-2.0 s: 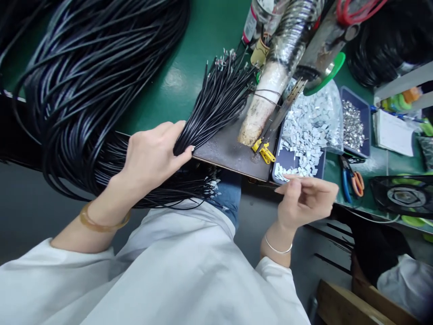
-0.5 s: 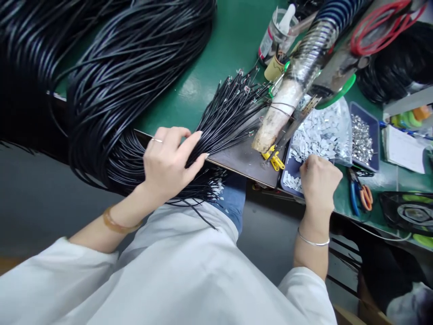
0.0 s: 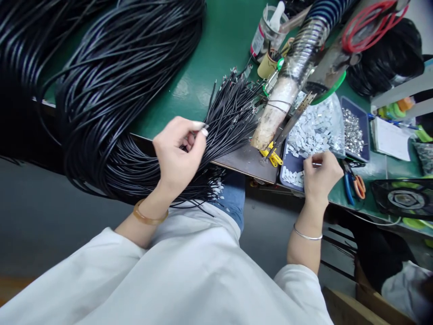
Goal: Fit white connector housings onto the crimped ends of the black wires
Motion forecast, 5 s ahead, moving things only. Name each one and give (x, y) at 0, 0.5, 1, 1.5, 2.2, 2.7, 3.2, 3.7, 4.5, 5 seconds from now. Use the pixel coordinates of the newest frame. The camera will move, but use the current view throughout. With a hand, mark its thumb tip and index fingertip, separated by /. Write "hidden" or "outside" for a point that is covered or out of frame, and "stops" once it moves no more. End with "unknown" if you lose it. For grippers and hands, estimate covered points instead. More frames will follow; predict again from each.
black wire: (205, 125) (271, 185) (255, 170) (256, 173) (255, 173) (256, 169) (252, 168) (254, 162) stops
white connector housing: hidden (301, 169) (268, 164) (264, 168) (262, 168) (278, 165) (267, 171) (267, 163) stops
left hand: (205, 133)/(207, 131) (277, 189)/(281, 186) (265, 177)/(261, 175) (270, 175)/(260, 188) (270, 175)/(256, 189) (265, 173)/(263, 174) (263, 170)/(259, 173) (268, 166)/(264, 169) (262, 164)/(263, 169) (263, 163)/(261, 167)
right hand: (311, 160)/(311, 162) (304, 166)/(308, 173) (269, 172)/(268, 170) (270, 172)/(268, 171) (264, 176)/(263, 173) (290, 175)/(287, 170) (271, 180)/(275, 180) (266, 174)/(268, 175) (267, 172)/(269, 171) (267, 169)/(270, 167)

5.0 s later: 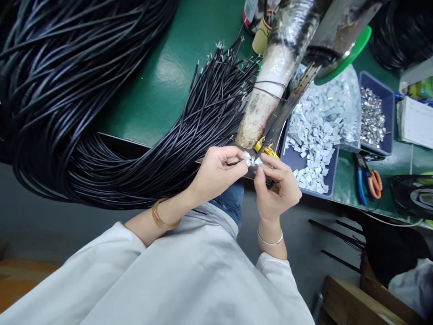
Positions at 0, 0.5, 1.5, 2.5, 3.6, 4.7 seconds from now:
black wire: (238, 162) (238, 160) (238, 164) (239, 191) hidden hidden
white connector housing: (258, 162) (258, 159) (258, 164) (256, 194) hidden hidden
white connector housing: hidden hidden hidden hidden (280, 174) (254, 171)
left hand: (251, 164)/(250, 169) (251, 164)/(252, 167) (249, 167)/(251, 172) (247, 195)/(249, 195) (252, 180)/(244, 177) (254, 184)/(249, 191)
right hand: (257, 170)/(259, 169) (256, 170)/(259, 171) (256, 172)/(258, 171) (336, 193)/(362, 190) (286, 172)/(294, 181) (256, 179)/(255, 177)

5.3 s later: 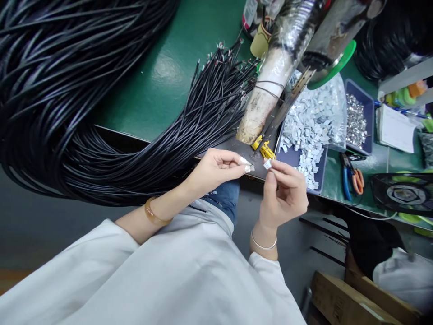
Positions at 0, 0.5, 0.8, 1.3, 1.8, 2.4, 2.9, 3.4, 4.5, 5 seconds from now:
black wire: (241, 166) (239, 167) (239, 163) (239, 162) (238, 153) (239, 160) (237, 166) (236, 162) (239, 156) (237, 159)
white connector housing: (267, 164) (256, 165) (263, 165) (254, 163) (258, 154) (259, 161) (255, 166) (255, 162) (258, 157) (256, 158)
left hand: (254, 172)/(251, 171) (251, 173)/(245, 173) (249, 165)/(244, 168) (252, 166)/(249, 170) (252, 158)/(253, 159) (252, 166)/(253, 165) (251, 171)/(249, 176) (248, 165)/(248, 168) (250, 159)/(249, 164) (247, 161)/(246, 167)
right hand: (269, 174)/(272, 172) (268, 169)/(267, 172) (272, 174)/(273, 176) (254, 174)/(257, 176) (254, 165)/(256, 162) (258, 169)/(261, 170) (258, 171)/(260, 169) (300, 187)/(312, 185) (255, 164)/(257, 164) (256, 164)/(258, 165)

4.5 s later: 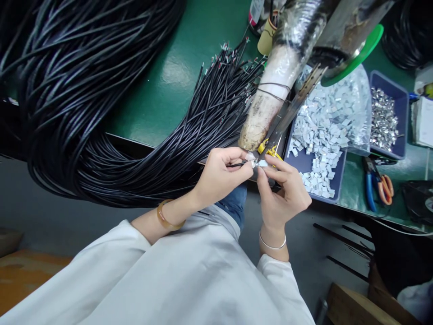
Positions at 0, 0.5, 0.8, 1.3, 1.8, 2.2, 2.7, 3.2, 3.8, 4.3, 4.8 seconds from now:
black wire: (242, 162) (240, 165) (240, 197) hidden hidden hidden hidden hidden hidden hidden hidden
black wire: hidden hidden hidden (199, 134) (115, 103) (95, 86) (252, 180) (244, 182) (244, 179) (244, 183) (240, 177)
white connector housing: (262, 163) (260, 165) (254, 200) hidden hidden hidden hidden hidden hidden hidden hidden
white connector housing: hidden hidden hidden hidden hidden (311, 162) (294, 176) (257, 171) (254, 171) (257, 171) (253, 168)
left hand: (253, 166)/(253, 171) (251, 168)/(249, 173) (243, 195)/(243, 202) (200, 143)/(209, 132) (131, 111)/(137, 119) (129, 101)/(138, 102) (259, 188)/(250, 199) (258, 189)/(257, 184) (259, 182)/(244, 195) (257, 191)/(248, 189) (254, 181)/(249, 181)
right hand: (259, 171)/(261, 172) (260, 171)/(262, 173) (332, 216)/(307, 199) (306, 168)/(310, 176) (294, 159)/(296, 162) (308, 164)/(312, 170) (298, 184)/(296, 185) (267, 179)/(263, 180) (257, 179)/(256, 176) (267, 180)/(262, 180) (257, 177)/(254, 176)

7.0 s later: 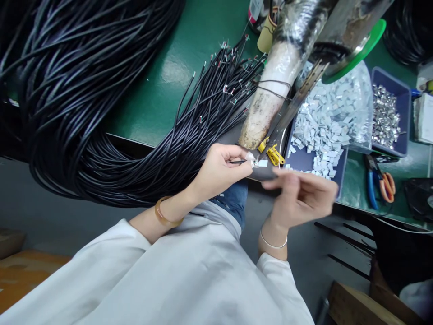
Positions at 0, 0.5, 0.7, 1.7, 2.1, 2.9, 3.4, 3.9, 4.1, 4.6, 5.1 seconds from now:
black wire: hidden hidden hidden (238, 149) (249, 207) (245, 175) (246, 175) (246, 183) (245, 174) (240, 177) (241, 172)
white connector housing: hidden hidden hidden hidden (303, 161) (255, 167) (254, 168) (254, 168) (256, 170) (286, 166) (262, 172)
left hand: (253, 167)/(256, 167) (255, 166)/(254, 170) (254, 166)/(254, 170) (235, 151)/(234, 155) (249, 207)/(262, 203) (264, 184)/(249, 188) (264, 181)/(246, 189) (262, 193)/(254, 192) (262, 185)/(250, 187) (254, 179)/(256, 180) (252, 178)/(251, 181)
right hand: (292, 175)/(294, 173) (262, 172)/(264, 174) (260, 173)/(263, 174) (310, 149)/(312, 153) (303, 162)/(307, 166) (260, 176)/(258, 174) (259, 177)/(257, 176) (259, 178)/(257, 178) (259, 178)/(259, 175) (283, 178)/(281, 181) (266, 183)/(268, 184)

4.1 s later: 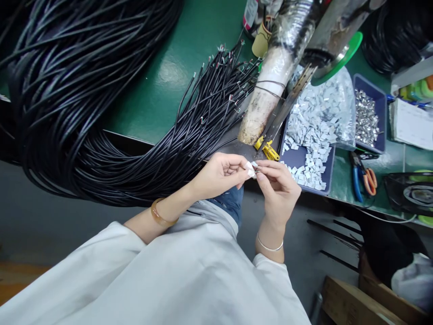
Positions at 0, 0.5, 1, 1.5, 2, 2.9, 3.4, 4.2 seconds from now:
black wire: (244, 169) (239, 172) (240, 167) (240, 164) (241, 161) (241, 158) stops
white connector housing: (254, 165) (281, 161) (260, 166) (262, 164) (258, 162) (260, 157) stops
left hand: (260, 178)/(249, 181) (253, 173)/(254, 175) (251, 172)/(249, 175) (252, 168)/(250, 175) (253, 165)/(253, 168) (253, 163)/(251, 164) (252, 163)/(251, 167) (251, 158)/(252, 162)
right hand: (257, 173)/(257, 169) (279, 172)/(277, 175) (263, 177)/(265, 177) (265, 176)/(269, 175) (258, 174)/(258, 176) (258, 171)/(260, 171) (257, 169)/(258, 168) (256, 167)/(257, 165)

